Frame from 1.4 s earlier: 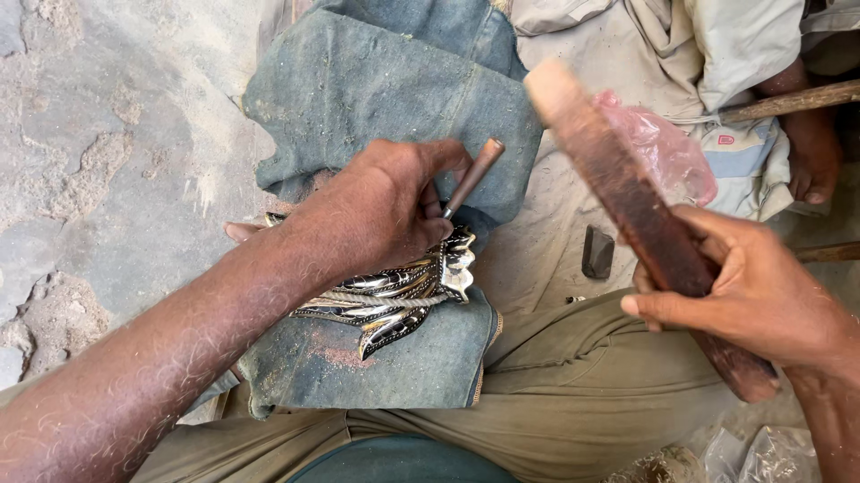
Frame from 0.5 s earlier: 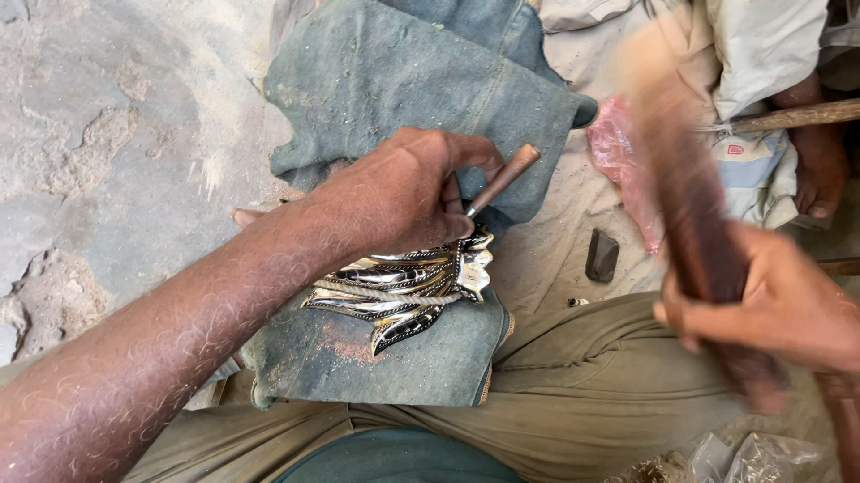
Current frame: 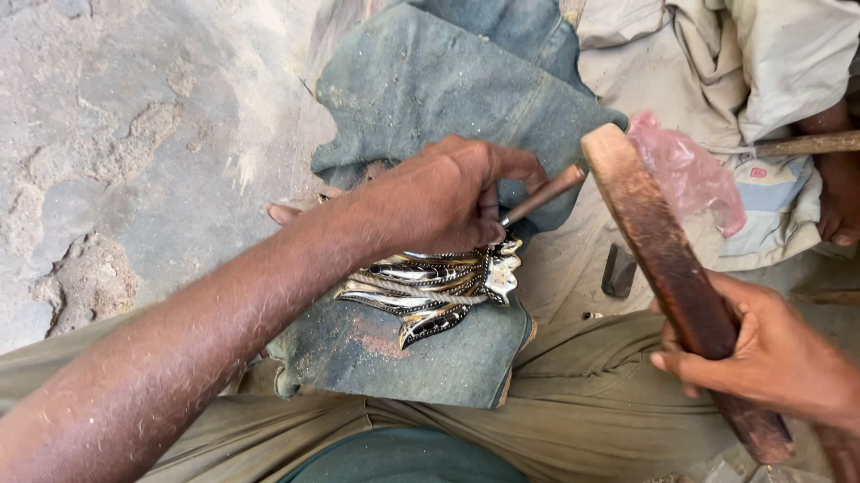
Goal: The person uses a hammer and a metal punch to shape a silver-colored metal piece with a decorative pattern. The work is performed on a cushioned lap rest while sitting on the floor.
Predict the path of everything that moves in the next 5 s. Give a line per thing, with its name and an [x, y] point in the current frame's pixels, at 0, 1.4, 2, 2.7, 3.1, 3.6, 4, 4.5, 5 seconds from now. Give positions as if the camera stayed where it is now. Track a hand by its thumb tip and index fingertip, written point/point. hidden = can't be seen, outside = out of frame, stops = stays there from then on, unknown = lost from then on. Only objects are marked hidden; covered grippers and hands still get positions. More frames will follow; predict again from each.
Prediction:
wooden mallet stick: [683, 288] [687, 196] [717, 172] [627, 219] [632, 206] [664, 211] [678, 221] [612, 236] [696, 193]
copper-colored metal punch: [540, 197] [445, 210] [449, 205] [452, 204] [444, 209] [442, 217] [450, 225] stops
left hand: [495, 227]/[536, 189] [420, 245]/[450, 190] [420, 240]/[451, 187] [420, 242]/[452, 186] [421, 242]/[447, 188] [418, 251]/[450, 201] stops
right hand: [667, 351]/[676, 312] [695, 278]/[709, 220] [690, 273]/[708, 210] [683, 265]/[693, 211] [692, 270]/[693, 231] [670, 278]/[689, 233] [666, 278]/[694, 234] [659, 273]/[682, 233] [653, 268]/[671, 232]

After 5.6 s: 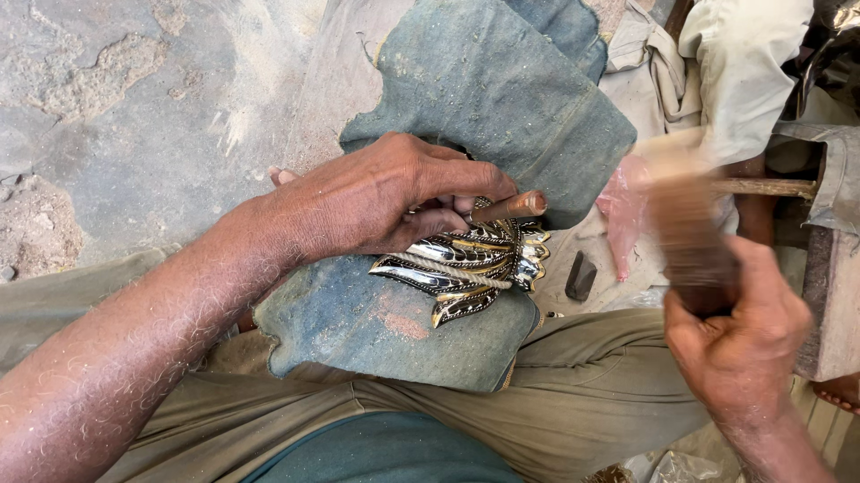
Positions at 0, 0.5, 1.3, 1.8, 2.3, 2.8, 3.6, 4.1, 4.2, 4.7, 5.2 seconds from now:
wooden mallet stick: [688, 228] [658, 222] [687, 296] [628, 284] [742, 237] [679, 140] [778, 124] [720, 110] [778, 159] [753, 119] [795, 125]
copper-colored metal punch: [507, 209] [500, 209] [540, 223] [540, 254] [500, 141] [504, 145] [502, 147] [500, 151] [507, 153] [509, 152] [499, 133]
left hand: [469, 235]/[521, 192] [479, 230]/[522, 195] [487, 234]/[550, 201] [499, 224]/[536, 235] [480, 192]/[500, 149] [481, 197]/[507, 131] [477, 205]/[502, 136] [476, 207]/[505, 139] [476, 208]/[505, 142] [477, 205]/[512, 137] [478, 191]/[499, 117]
right hand: [675, 277]/[702, 254] [678, 281]/[702, 260] [607, 369]/[650, 326] [567, 343]/[612, 316] [670, 307]/[692, 240] [702, 229]/[718, 171] [695, 210]/[715, 167] [685, 217]/[700, 166] [685, 216]/[700, 171] [700, 227]/[719, 189] [695, 222]/[732, 189]

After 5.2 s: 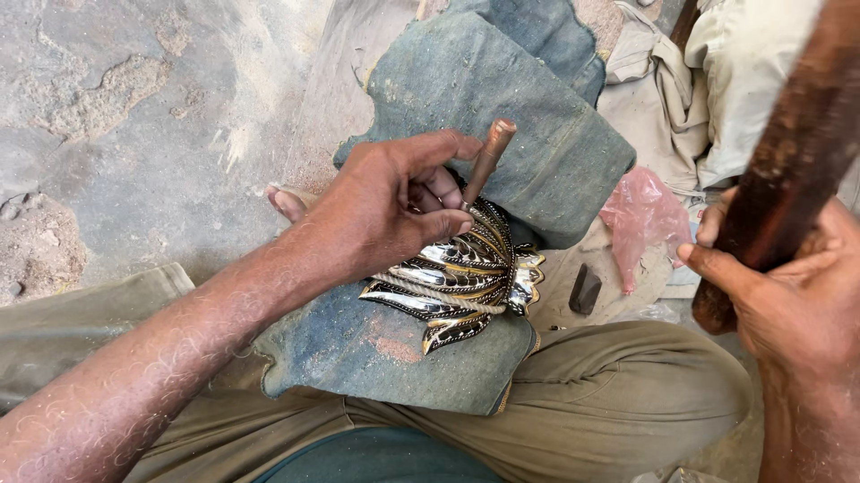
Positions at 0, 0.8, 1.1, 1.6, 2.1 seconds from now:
wooden mallet stick: [793, 154] [757, 88] [753, 83] [746, 98] [684, 89]
left hand: [466, 221]/[486, 148] [458, 221]/[471, 157] [456, 224]/[467, 167] [460, 225]/[471, 161] [458, 223]/[477, 153]
right hand: [691, 249]/[728, 218] [697, 176]/[702, 137] [697, 175]/[696, 130] [681, 170]/[692, 124] [700, 203]/[697, 153]

